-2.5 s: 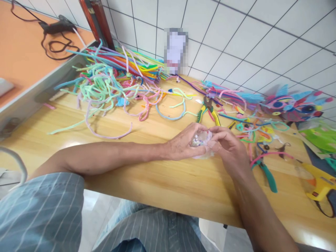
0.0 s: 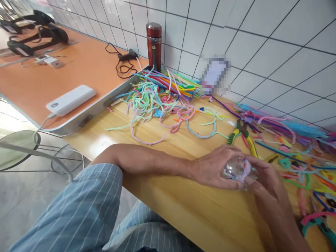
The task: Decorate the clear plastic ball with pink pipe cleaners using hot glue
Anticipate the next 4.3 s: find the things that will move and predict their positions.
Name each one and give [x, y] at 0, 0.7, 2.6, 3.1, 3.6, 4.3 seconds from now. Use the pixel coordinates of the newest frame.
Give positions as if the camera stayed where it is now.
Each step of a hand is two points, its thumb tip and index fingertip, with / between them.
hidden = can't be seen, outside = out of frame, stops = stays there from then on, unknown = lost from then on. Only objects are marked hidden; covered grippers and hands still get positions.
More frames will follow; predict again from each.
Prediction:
clear plastic ball with pink pipe cleaner trim: [238, 172] [237, 171] [236, 167] [234, 156] stops
yellow hot glue gun: hidden hidden hidden [314, 190] [292, 185] [289, 186]
left hand: [246, 192]/[248, 161] [246, 191]/[247, 159] [238, 181]/[241, 153] [237, 170]/[238, 145] [239, 171]/[239, 147] [238, 172]/[240, 147]

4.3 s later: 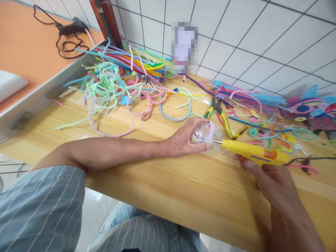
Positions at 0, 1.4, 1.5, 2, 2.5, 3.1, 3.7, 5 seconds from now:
yellow hot glue gun: [253, 153] [256, 153] [255, 153] [255, 154] [256, 154] [257, 153] [256, 154] outside

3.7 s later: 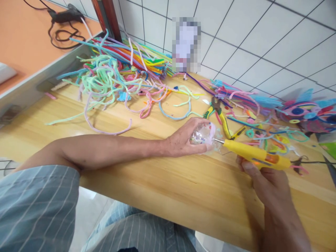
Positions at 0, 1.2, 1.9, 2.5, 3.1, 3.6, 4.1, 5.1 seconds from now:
clear plastic ball with pink pipe cleaner trim: [206, 136] [206, 138] [205, 143] [206, 143] [205, 140] [205, 136] stops
yellow hot glue gun: [255, 154] outside outside stops
thin yellow craft knife: [239, 132] [239, 132] [239, 132] [235, 137] [261, 148] [228, 152] [223, 149] [223, 148]
left hand: [210, 149]/[212, 125] [207, 146]/[208, 124] [204, 155]/[211, 129] [204, 157]/[214, 131] [207, 153]/[212, 127] stops
right hand: [241, 161]/[241, 163] outside [247, 147]/[243, 145] [240, 131]/[244, 141] [258, 153]/[254, 145] [231, 155]/[224, 147] [227, 151]/[224, 144] [227, 151]/[223, 146]

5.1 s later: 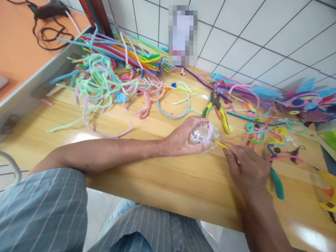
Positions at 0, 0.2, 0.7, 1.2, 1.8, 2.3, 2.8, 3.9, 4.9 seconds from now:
right hand: [226, 148]/[222, 144] [226, 148]/[222, 143] [226, 150]/[222, 146] [226, 153]/[222, 146] stops

